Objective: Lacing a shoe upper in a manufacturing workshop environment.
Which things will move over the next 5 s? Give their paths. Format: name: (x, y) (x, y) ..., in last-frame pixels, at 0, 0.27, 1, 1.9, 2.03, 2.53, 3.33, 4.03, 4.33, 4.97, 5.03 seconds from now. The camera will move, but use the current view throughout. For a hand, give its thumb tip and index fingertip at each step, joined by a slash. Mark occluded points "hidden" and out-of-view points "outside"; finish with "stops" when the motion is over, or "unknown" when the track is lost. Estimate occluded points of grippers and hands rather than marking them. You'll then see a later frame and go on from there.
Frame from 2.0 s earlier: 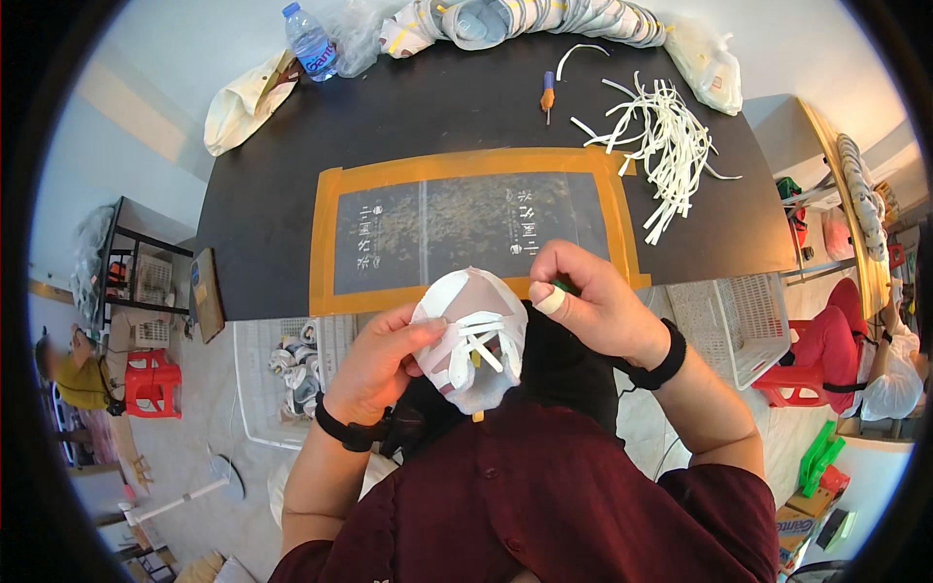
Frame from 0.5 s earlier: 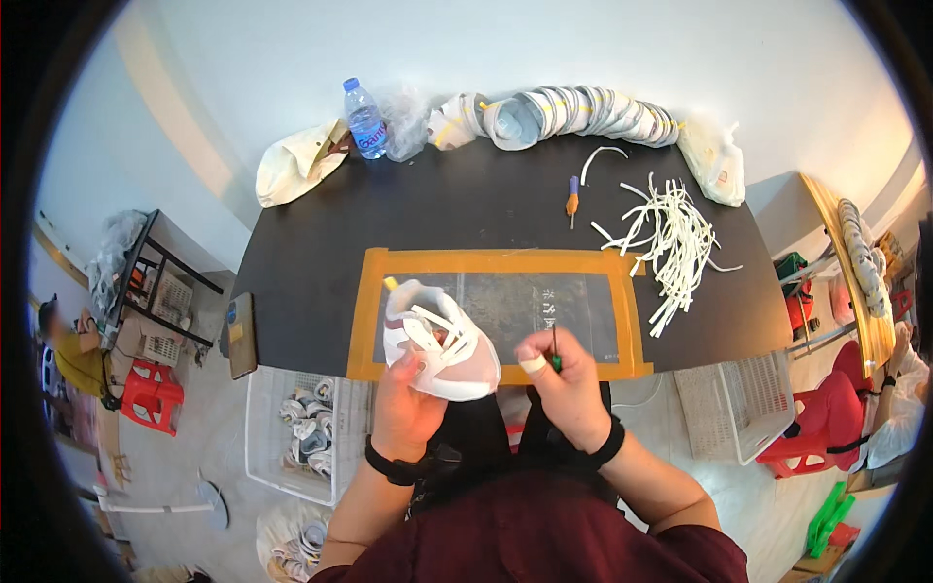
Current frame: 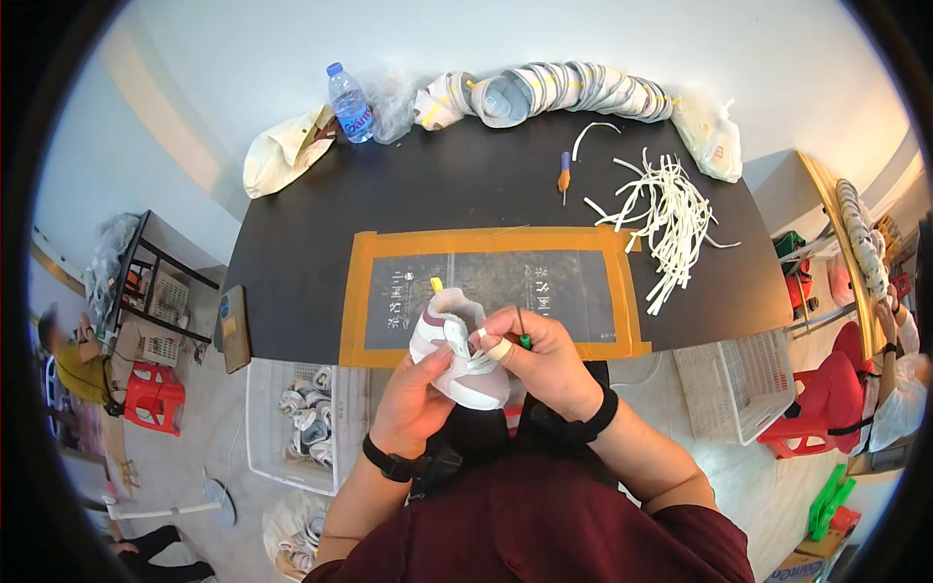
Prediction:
white and pink shoe upper: (459, 350) (463, 350) (455, 352) (453, 355) (454, 354) (449, 347) (442, 314) (443, 312) (444, 311) (438, 304) (438, 304)
green-handled lacing awl: (523, 337) (516, 343) (510, 346) (505, 348) (505, 347) (499, 344) (480, 331) (480, 327) (475, 327) hidden hidden
white shoelace: (469, 353) (477, 355) (473, 360) (471, 361) (471, 360) (471, 353) (469, 319) (473, 319) (473, 316) (466, 308) (465, 307)
left hand: (443, 348)/(450, 312) (457, 355)/(459, 315) (461, 363)/(459, 330) (461, 362)/(458, 332) (461, 363)/(458, 333) (466, 363)/(463, 334) (456, 329)/(455, 307) (459, 328)/(457, 308) (459, 328)/(461, 312) (452, 319)/(453, 300) (453, 321)/(454, 301)

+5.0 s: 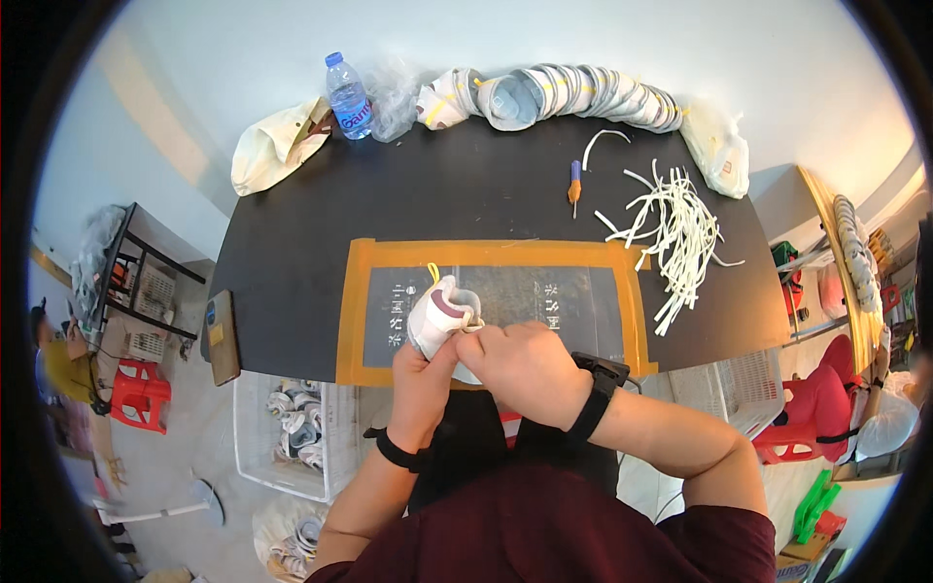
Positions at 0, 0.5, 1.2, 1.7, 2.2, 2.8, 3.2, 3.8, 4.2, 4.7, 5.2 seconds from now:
white and pink shoe upper: (443, 321) (445, 321) (448, 316) (461, 364) (456, 366) (454, 374) (440, 375) (471, 343) (477, 315) (492, 332) (480, 331)
green-handled lacing awl: hidden hidden hidden (510, 344) (485, 342) (479, 333) (557, 407) (540, 381) (529, 364) hidden hidden
white shoelace: (472, 325) hidden hidden (475, 366) (467, 373) (464, 381) (445, 395) hidden hidden hidden hidden
left hand: (459, 338)/(460, 317) (456, 337)/(458, 316) (459, 330)/(462, 313) (460, 368)/(462, 327) (449, 368)/(445, 328) (440, 375)/(440, 338) (391, 392)/(425, 354) (467, 369)/(467, 340) (493, 364)/(504, 336) (492, 303)/(512, 295) (477, 312)/(482, 304)
right hand: (483, 357)/(481, 342) (478, 351)/(478, 335) (482, 346)/(488, 335) (484, 355)/(474, 345) (477, 354)/(463, 340) (470, 358)/(456, 344) (518, 405)/(521, 377) (506, 371)/(504, 369) (526, 358)/(521, 333) (505, 365)/(494, 342) (505, 376)/(491, 348)

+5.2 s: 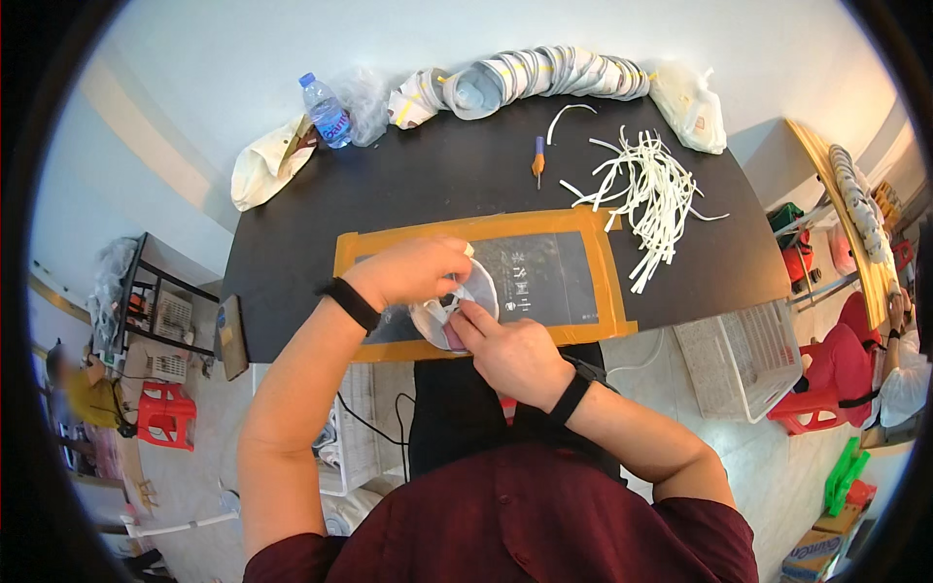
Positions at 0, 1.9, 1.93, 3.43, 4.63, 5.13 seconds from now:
left hand: (452, 287)/(455, 279) (439, 279)/(434, 279) (438, 278)/(434, 279) (446, 278)/(429, 279) (430, 280)/(439, 277) (423, 290)/(432, 283)
right hand: (482, 346)/(465, 319) (471, 323)/(462, 286) (470, 324)/(462, 286) (462, 328)/(451, 287) stops

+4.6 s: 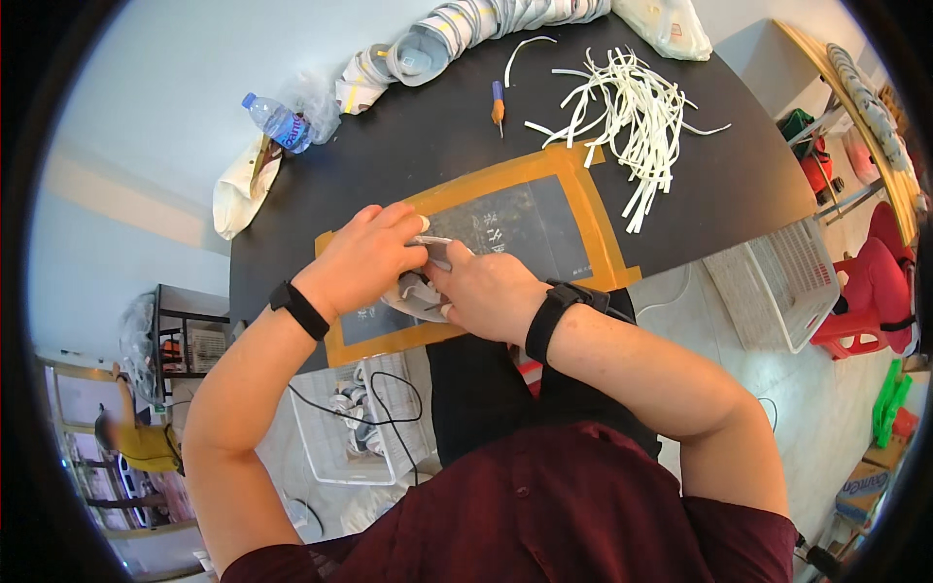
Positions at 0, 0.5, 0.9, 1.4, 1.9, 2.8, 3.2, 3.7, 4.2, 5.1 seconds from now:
left hand: (403, 264)/(412, 259) (399, 276)/(405, 268) (392, 274)/(397, 268) (387, 282)/(397, 273) (406, 299)/(396, 288) (405, 295)/(396, 293) (404, 303)/(399, 296) (401, 303)/(399, 288) (401, 301)/(393, 287) (388, 287)/(384, 287)
right hand: (452, 304)/(434, 267) (453, 306)/(432, 272) (448, 303)/(425, 269) (449, 307)/(429, 271) (451, 309)/(446, 285) (470, 314)/(431, 291) (469, 315)/(428, 290) (464, 314)/(427, 293) (460, 316)/(425, 292) (451, 307)/(411, 289)

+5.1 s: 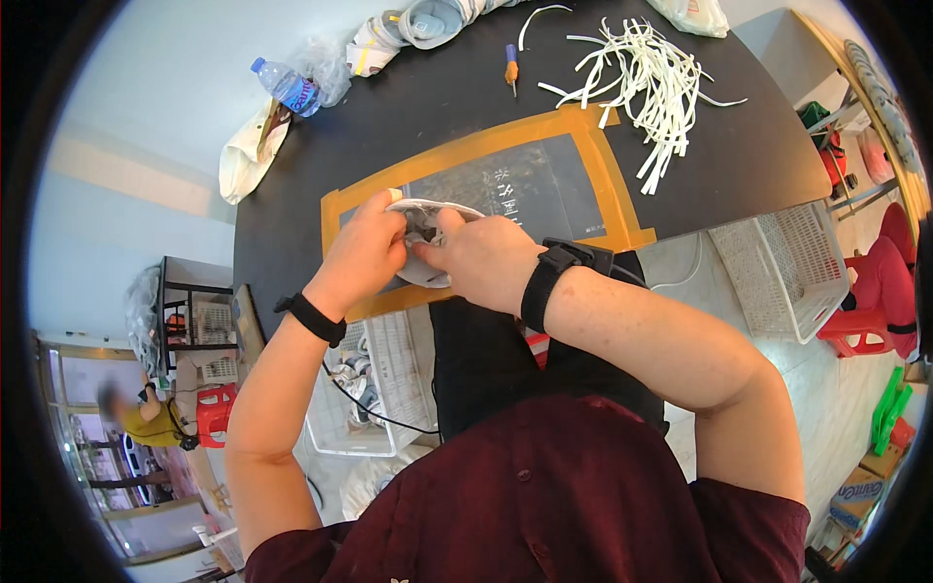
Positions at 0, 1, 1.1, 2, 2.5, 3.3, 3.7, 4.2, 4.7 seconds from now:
white and pink shoe upper: (427, 242) (422, 242) (423, 241) (420, 243) (415, 278) (444, 357) (476, 371) (461, 363) hidden
left hand: (395, 243)/(391, 243) (393, 246)/(391, 241) (391, 246)/(391, 239) (394, 239)/(392, 236) (377, 272)/(389, 257) (391, 316)/(448, 311) (439, 327)/(478, 333) (474, 399)/(435, 355) (348, 419)/(323, 413)
right hand: (459, 265)/(418, 245) (447, 263)/(417, 244) (447, 264)/(416, 245) (442, 265)/(413, 244) (473, 329)/(429, 266) (473, 351)/(461, 358) (493, 361)/(474, 367) (468, 350)/(463, 355) (479, 366)/(471, 366)

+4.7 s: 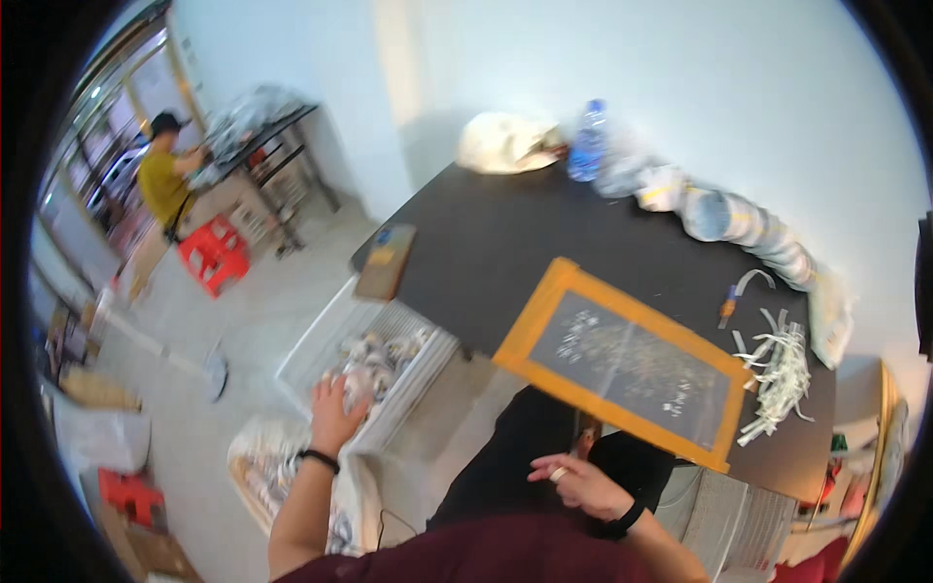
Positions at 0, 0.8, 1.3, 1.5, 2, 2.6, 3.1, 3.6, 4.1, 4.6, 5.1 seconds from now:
green-handled lacing awl: hidden hidden hidden hidden hidden hidden (706, 421) (660, 433) (662, 439) hidden hidden
white and pink shoe upper: hidden (692, 189) (685, 181) (671, 181) (664, 183) (707, 256) (730, 364) (698, 444) (699, 440) (684, 405) (675, 402)
left hand: (363, 404)/(346, 378) (560, 344)/(580, 323) (651, 228)/(661, 214) (643, 209)/(649, 196) (643, 206)/(654, 187) (674, 232)/(663, 239) (660, 349)/(668, 347) (612, 405)/(622, 412) (607, 421)/(614, 412) (608, 378)/(620, 370) (606, 376)/(615, 386)
right hand: (553, 472)/(537, 465) (684, 441)/(684, 430) (698, 443)/(701, 433) (697, 446)/(701, 437) (696, 445)/(700, 435) (686, 443)/(692, 432) (695, 432)/(716, 403) (653, 433)/(680, 392) (663, 431)/(678, 394) (734, 348)/(733, 341) (735, 340)/(735, 336)

